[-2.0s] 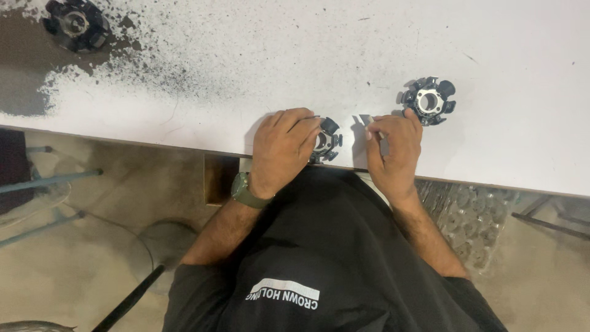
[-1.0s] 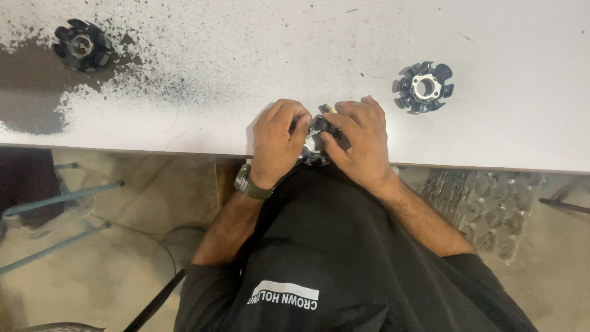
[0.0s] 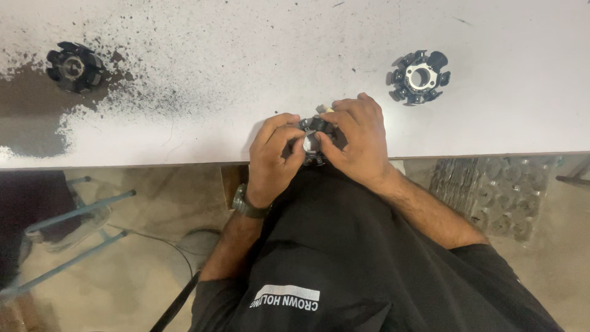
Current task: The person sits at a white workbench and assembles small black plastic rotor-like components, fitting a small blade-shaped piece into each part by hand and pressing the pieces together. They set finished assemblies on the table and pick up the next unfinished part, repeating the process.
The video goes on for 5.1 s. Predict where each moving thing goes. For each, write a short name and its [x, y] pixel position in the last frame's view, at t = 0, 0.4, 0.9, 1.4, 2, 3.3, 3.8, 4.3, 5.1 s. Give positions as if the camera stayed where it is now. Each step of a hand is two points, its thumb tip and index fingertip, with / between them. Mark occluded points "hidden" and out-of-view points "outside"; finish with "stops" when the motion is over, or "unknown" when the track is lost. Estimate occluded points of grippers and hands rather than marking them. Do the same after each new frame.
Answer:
black rotor with metal hub: [315, 141] [318, 140] [315, 142] [317, 136] [318, 136] [317, 134] [316, 133] [316, 133] [326, 112]
small blade with cream taped grip: [324, 109] [324, 110] [325, 112] [325, 140] [328, 138] [328, 137] [322, 135] [324, 137] [331, 96]
left hand: [301, 140]/[301, 133] [308, 139]/[309, 130] [302, 132]/[303, 123] [305, 132]/[304, 123] [308, 134]/[304, 125] [302, 136]/[299, 133] [303, 135]/[299, 133] [302, 136]/[298, 131] [249, 108]/[238, 100]
right hand: [320, 137]/[326, 116] [321, 136]/[325, 116] [325, 135]/[327, 121] [327, 141]/[329, 138] [327, 142]/[331, 139] [328, 140]/[332, 137] [324, 140]/[328, 141] [324, 139]/[327, 138] [322, 133]/[326, 108]

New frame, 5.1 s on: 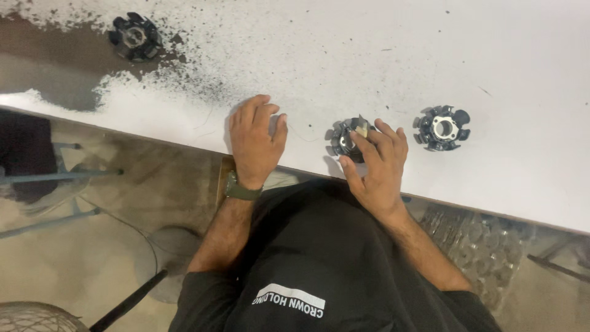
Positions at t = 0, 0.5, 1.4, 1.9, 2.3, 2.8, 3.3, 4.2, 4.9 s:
black rotor with metal hub: [352, 140] [350, 137] [454, 125] [447, 120] [489, 113] [496, 115] stops
black rotor with metal hub: [135, 37] [135, 37] [135, 37] [135, 37] [135, 37] [241, 81] [335, 123] [355, 146] [358, 149]
small blade with cream taped grip: [361, 128] [351, 128] [474, 114] [452, 110] [493, 118] [476, 110] [449, 128] [378, 144] [384, 154]
left hand: [284, 119]/[276, 110] [285, 114]/[276, 104] [286, 121]/[279, 114] [283, 114]/[274, 105] outside [245, 88]/[189, 25] [333, 140]/[324, 94] [363, 158]/[357, 145] [351, 157]/[352, 145]
right hand: [344, 159]/[354, 137] [336, 157]/[346, 142] [443, 139]/[463, 131] [425, 136]/[439, 126] [455, 138]/[476, 123] [450, 139]/[457, 129] [447, 138]/[461, 124] [378, 148]/[386, 140] [376, 154]/[387, 144]

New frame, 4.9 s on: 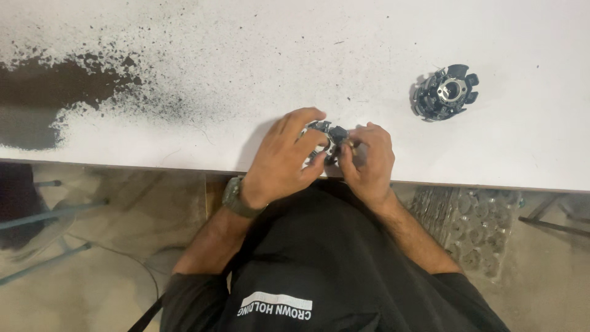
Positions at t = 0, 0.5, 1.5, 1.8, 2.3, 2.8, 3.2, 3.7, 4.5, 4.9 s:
small blade with cream taped grip: [351, 145] [345, 154] [345, 151] [351, 153] [350, 154] [349, 154] [349, 154] [347, 155] [359, 137] [350, 129]
left hand: [319, 152]/[317, 141] [325, 146]/[322, 139] [328, 146]/[324, 141] [327, 146]/[323, 141] [327, 146]/[323, 143] [325, 145]/[320, 144] [325, 147]/[320, 142] [324, 147]/[321, 139] [307, 133]/[303, 132] [316, 151]/[307, 143]
right hand: [344, 145]/[351, 135] [342, 156]/[346, 148] [342, 152]/[346, 144] [345, 154]/[351, 147] [345, 154]/[350, 147] [344, 154]/[347, 147] [343, 155]/[348, 147] [341, 154]/[345, 148] [362, 145]/[364, 144] [350, 144]/[349, 137]

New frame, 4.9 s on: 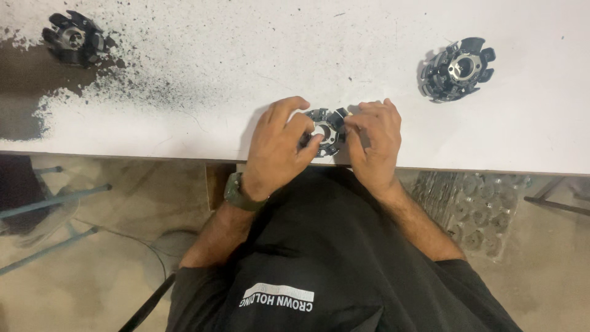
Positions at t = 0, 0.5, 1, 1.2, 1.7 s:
small blade with cream taped grip: [351, 112] [346, 107] [341, 105] stops
left hand: [315, 136]/[305, 128] [318, 128]/[311, 119] [324, 126]/[315, 118] [323, 129]/[315, 112] [323, 121]/[321, 113]
right hand: [352, 128]/[350, 121] [347, 130]/[342, 120] [342, 127]/[344, 116] [341, 126]/[345, 114] [332, 133]/[344, 110]

